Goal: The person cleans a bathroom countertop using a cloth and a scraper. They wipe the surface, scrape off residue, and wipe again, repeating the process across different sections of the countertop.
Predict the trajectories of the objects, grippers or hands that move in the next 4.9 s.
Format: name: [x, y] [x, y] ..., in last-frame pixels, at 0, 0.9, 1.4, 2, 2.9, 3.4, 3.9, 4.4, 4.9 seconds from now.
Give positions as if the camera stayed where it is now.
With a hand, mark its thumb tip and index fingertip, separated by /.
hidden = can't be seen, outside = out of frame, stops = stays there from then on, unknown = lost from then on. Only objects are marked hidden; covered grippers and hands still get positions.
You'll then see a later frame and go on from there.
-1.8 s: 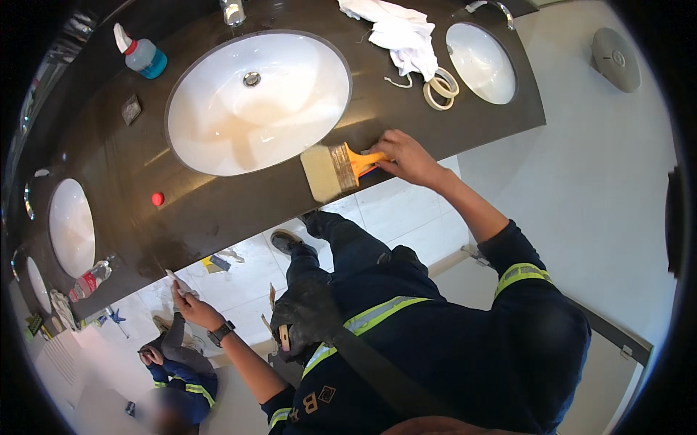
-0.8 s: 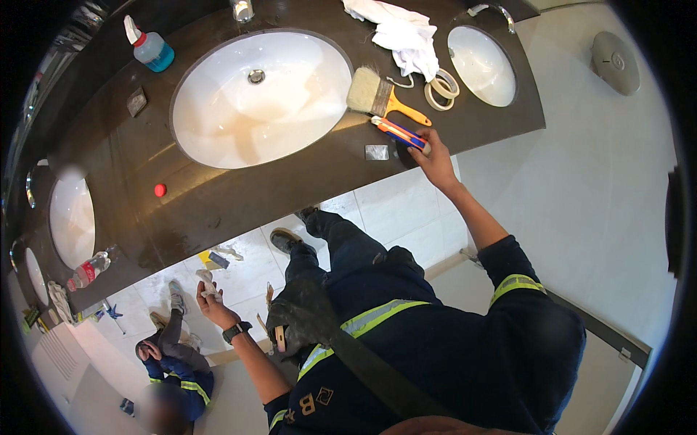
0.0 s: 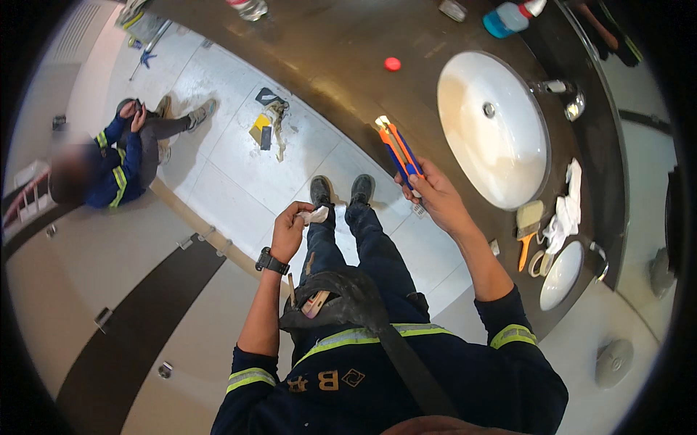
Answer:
small crumpled white rag: [314, 215] [298, 214] [296, 202] [331, 117] [298, 103] [283, 74] [268, 45] [326, 83] [323, 76]
orange and blue utility knife: [399, 152] [357, 129] [360, 125] [450, 177] [468, 188] [477, 199] [476, 199] [477, 201] [478, 194]
left hand: [300, 219]/[313, 209] [285, 222]/[295, 208] [289, 208]/[294, 195] [336, 115]/[332, 115] [309, 96]/[306, 100] [325, 79]/[316, 80] [312, 89]/[276, 50] [362, 152]/[336, 96] [363, 131]/[331, 85]
right hand: [408, 176]/[400, 161] [380, 138]/[379, 129] [387, 141]/[386, 108] [454, 193]/[466, 171] [469, 204]/[479, 181] [476, 211]/[485, 194] [475, 214]/[484, 197] [477, 214]/[487, 198] [467, 196]/[480, 175]

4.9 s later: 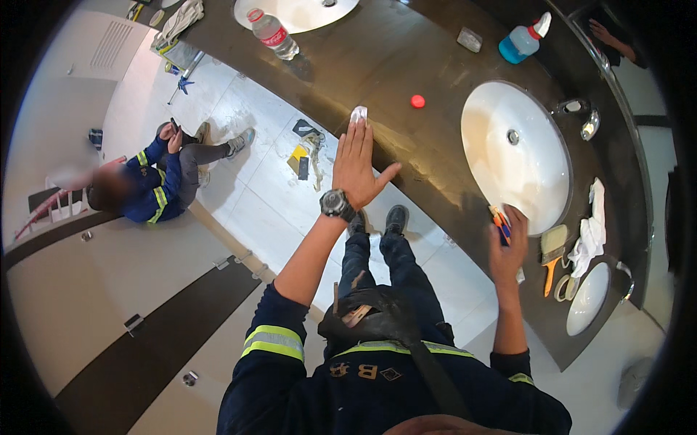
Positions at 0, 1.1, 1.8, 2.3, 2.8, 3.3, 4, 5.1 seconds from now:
small crumpled white rag: [358, 114] [370, 139] [376, 149] [357, 147] [334, 133] [351, 141] [362, 141] hidden
orange and blue utility knife: [501, 225] hidden hidden [489, 215] stops
left hand: [396, 166]/[366, 122] [308, 274]/[295, 272] [308, 255]/[293, 248] [312, 268]/[301, 262] [314, 262]/[302, 256] [314, 278]/[304, 274] [310, 271]/[300, 266] [309, 269]/[299, 264]
right hand: [492, 226]/[505, 206] [372, 132]/[367, 128] [380, 130]/[377, 126] [362, 157]/[362, 148] [345, 138]/[343, 130] [370, 152]/[353, 140] [362, 144]/[361, 139] [347, 137]/[345, 133]

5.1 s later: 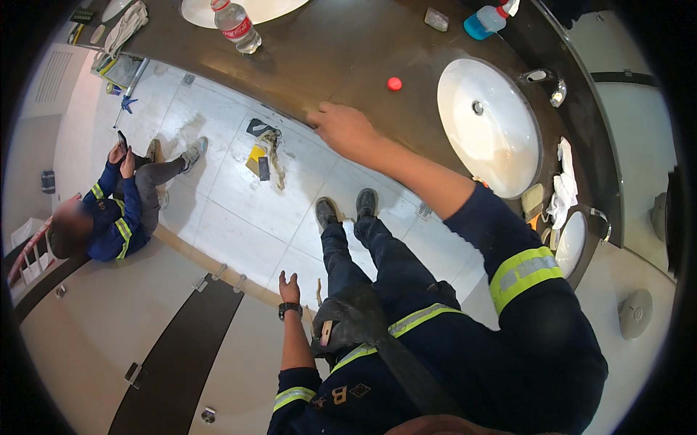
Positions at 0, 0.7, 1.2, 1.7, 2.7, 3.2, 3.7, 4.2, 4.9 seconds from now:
small crumpled white rag: hidden [325, 124] [328, 117] [382, 127] [347, 124] [315, 102] [328, 112] [372, 134] [359, 127]
left hand: [295, 273]/[282, 270] [294, 277]/[280, 274] [308, 269]/[295, 268] [294, 301]/[286, 303] [266, 290]/[262, 289] [238, 282]/[236, 279] [269, 302]/[264, 300] [287, 284]/[280, 279] [292, 285]/[284, 280]
right hand: [321, 131]/[317, 127] [324, 131]/[327, 122] [326, 122]/[334, 113] [386, 136]/[387, 124] [337, 127]/[349, 115] [305, 102]/[318, 91] [319, 114]/[331, 103] [366, 138]/[378, 132] [352, 124]/[366, 120]

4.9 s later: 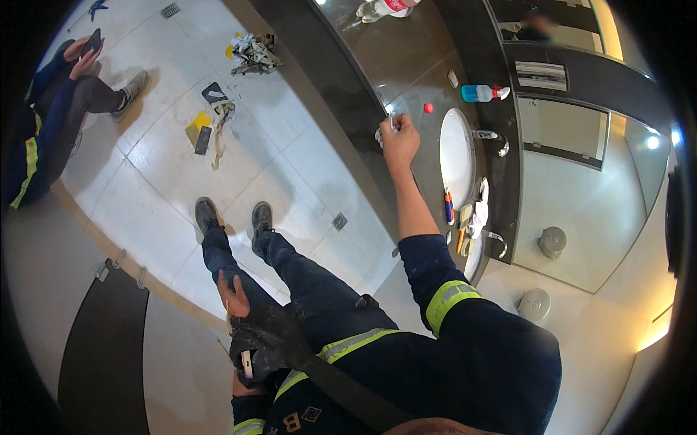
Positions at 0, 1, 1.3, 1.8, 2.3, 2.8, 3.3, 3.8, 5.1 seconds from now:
small crumpled white rag: [387, 127] [258, 138] [302, 105] [403, 147] [267, 33] outside hidden hidden hidden
left hand: [233, 278]/[219, 271] [156, 269]/[145, 270] [109, 228]/[101, 224] [139, 176]/[130, 170] [82, 182]/[85, 179] [101, 61]/[109, 69] unknown
right hand: [385, 123]/[394, 125] [253, 126]/[262, 128] [309, 89]/[310, 89] [403, 122]/[398, 120] [257, 8]/[254, 14] outside unknown

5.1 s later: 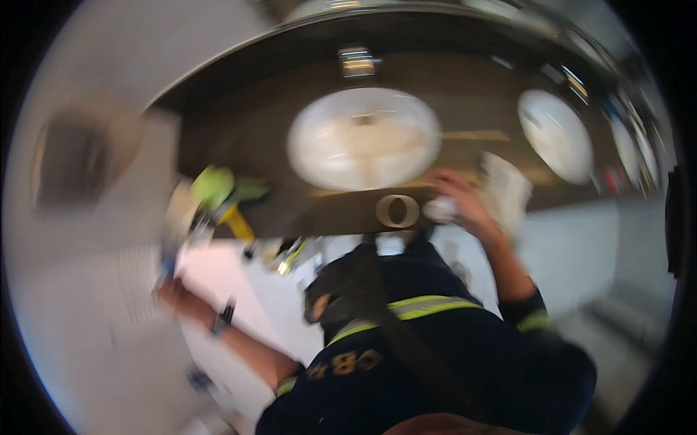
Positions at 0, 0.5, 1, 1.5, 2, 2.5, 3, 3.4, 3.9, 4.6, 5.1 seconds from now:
small crumpled white rag: [440, 209] [457, 234] [577, 310] [572, 354] [607, 339] [616, 279] [585, 218] [591, 198] [616, 196] [604, 179] [603, 180]
flat metal scraper blade: [168, 264] [487, 187] [605, 310] [574, 379] [607, 353] [609, 353] [643, 269] [648, 219] [626, 174] [621, 178] [620, 181]
left hand: [167, 282]/[165, 273] [449, 198]/[449, 167] [590, 285]/[607, 273] [580, 352]/[582, 349] [604, 342]/[599, 346] [616, 277]/[615, 277] [586, 214]/[584, 215] [592, 195]/[589, 199] [615, 195]/[613, 197] [604, 180]/[602, 177] [587, 275]/[582, 277]
right hand: [431, 186]/[422, 183] [474, 202]/[462, 181] [599, 298]/[595, 285] [579, 368]/[572, 358] [608, 347]/[607, 347] [609, 349]/[608, 348] [640, 271]/[639, 267] [645, 222]/[643, 219] [621, 175]/[622, 173] [619, 176]/[618, 168] [627, 214]/[626, 210]

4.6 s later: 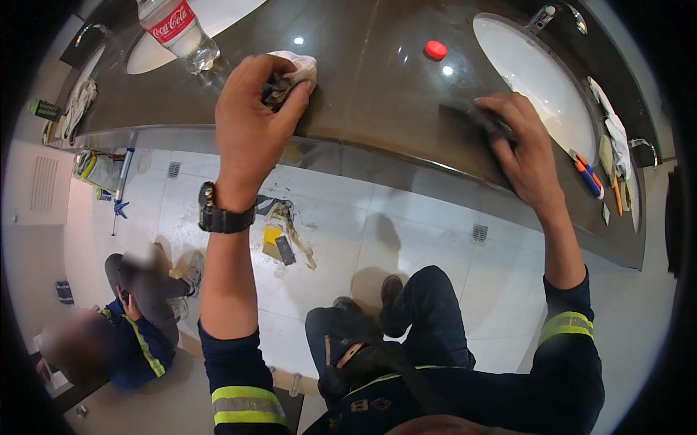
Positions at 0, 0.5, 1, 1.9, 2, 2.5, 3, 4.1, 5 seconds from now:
small crumpled white rag: [290, 76] [288, 81] [288, 81] [288, 81] [288, 81] [288, 81] [274, 57] [230, 62] [321, 194]
flat metal scraper blade: [479, 116] [468, 128] [468, 128] [468, 128] [468, 128] [468, 128] [468, 128] [450, 178] [344, 198]
left hand: [309, 88]/[289, 74] [277, 366]/[267, 360] outside [337, 408]/[338, 384] [333, 421]/[336, 400] [247, 116]/[241, 79] [297, 63]/[276, 46] [242, 53]/[246, 43] [330, 195]/[324, 198]
right hand: [488, 132]/[485, 103] [537, 293]/[535, 279] [508, 372]/[504, 368] [444, 400]/[443, 393] [444, 405]/[442, 401] [515, 93]/[517, 68] [510, 80]/[499, 62] [426, 206]/[437, 179] [341, 206]/[334, 200]

